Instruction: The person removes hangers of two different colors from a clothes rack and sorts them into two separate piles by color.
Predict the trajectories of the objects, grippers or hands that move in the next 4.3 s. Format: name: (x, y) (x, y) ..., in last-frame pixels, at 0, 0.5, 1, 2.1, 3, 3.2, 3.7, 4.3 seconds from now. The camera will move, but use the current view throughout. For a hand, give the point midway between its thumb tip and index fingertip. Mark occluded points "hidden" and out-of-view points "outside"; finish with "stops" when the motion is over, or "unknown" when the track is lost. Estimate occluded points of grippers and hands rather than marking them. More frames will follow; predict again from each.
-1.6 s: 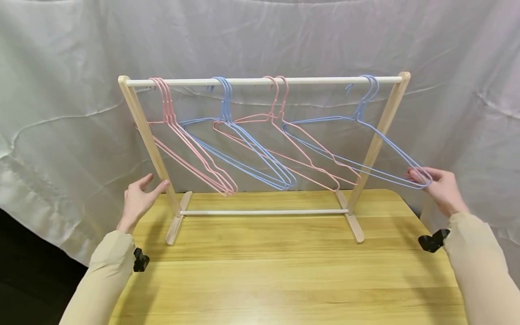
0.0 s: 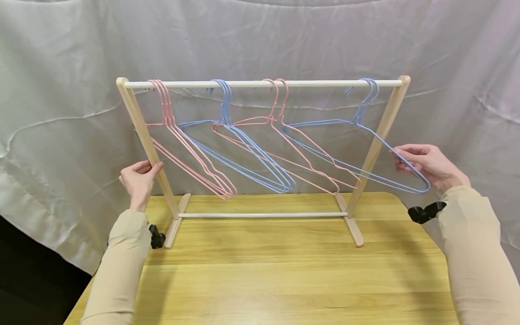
blue wire hanger: (362, 144) (364, 143) (369, 140) (374, 138) (404, 147) (410, 150) (431, 163) (442, 184)
right hand: (398, 155) (396, 152) (401, 152) (411, 158) (430, 176) (433, 179) (451, 198) (460, 225)

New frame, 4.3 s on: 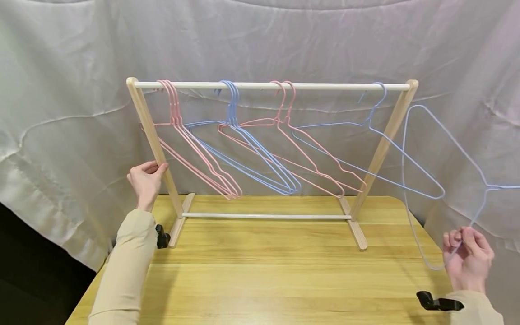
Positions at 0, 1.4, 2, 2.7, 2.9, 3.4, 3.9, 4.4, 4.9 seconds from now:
blue wire hanger: (449, 189) (403, 242) (403, 247) (400, 254) stops
right hand: (466, 231) (428, 255) (426, 262) (447, 210) (449, 172) (412, 159) (413, 162) (413, 161) (416, 156)

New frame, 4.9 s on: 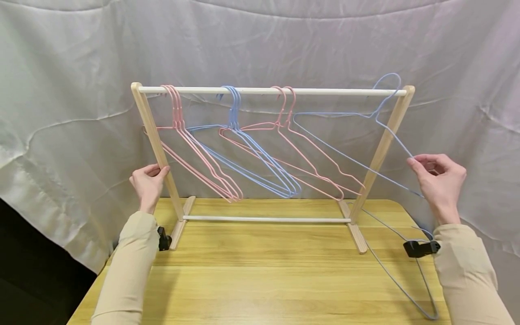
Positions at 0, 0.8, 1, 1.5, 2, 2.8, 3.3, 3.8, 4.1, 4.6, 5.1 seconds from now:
blue wire hanger: (371, 144) (376, 140) (379, 147) (395, 165) (414, 181) (446, 197) (445, 214) (421, 235) (413, 244) (401, 248) (400, 250)
right hand: (413, 159) (418, 163) (420, 172) (432, 195) (447, 220) (462, 241) (462, 253) (447, 266) (438, 269) (427, 270) (428, 271)

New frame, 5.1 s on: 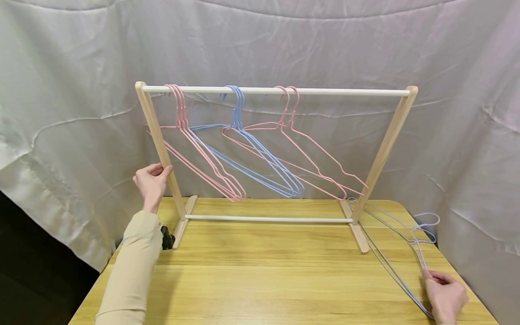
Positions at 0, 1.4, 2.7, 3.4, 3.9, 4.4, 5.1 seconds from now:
pink wire hanger: (292, 150) (291, 149) (292, 141) (308, 145) (317, 165) (318, 186) (298, 216)
right hand: (430, 271) (336, 167) (337, 163) (354, 171) (361, 189) (360, 208) (340, 230)

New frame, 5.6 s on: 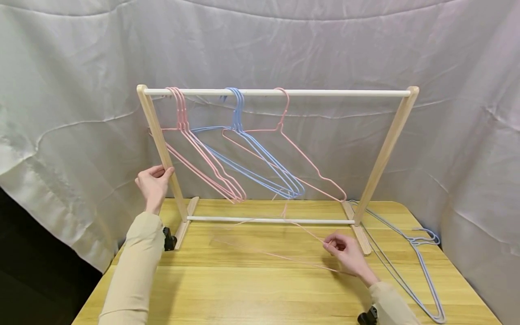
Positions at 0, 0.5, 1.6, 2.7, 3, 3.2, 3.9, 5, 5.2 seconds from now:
pink wire hanger: (281, 237) (268, 251) (252, 269) stops
right hand: (325, 245) (312, 255) (298, 269) (335, 180) (321, 166) (313, 166) (314, 167) (323, 167) (326, 173)

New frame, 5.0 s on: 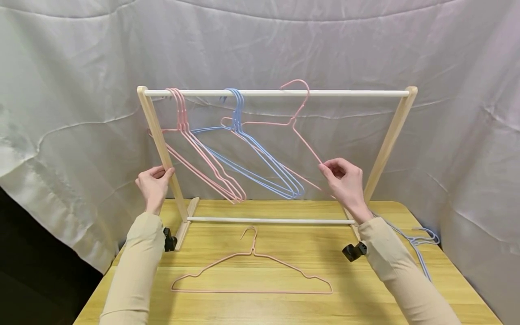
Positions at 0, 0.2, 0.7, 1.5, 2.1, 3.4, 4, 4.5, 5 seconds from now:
pink wire hanger: (287, 148) (290, 155) (288, 185) (276, 219) (269, 237) (255, 267) (254, 272) stops
right hand: (322, 168) (326, 173) (326, 198) (312, 226) (304, 240) (291, 266) (291, 270) (297, 247) (292, 168)

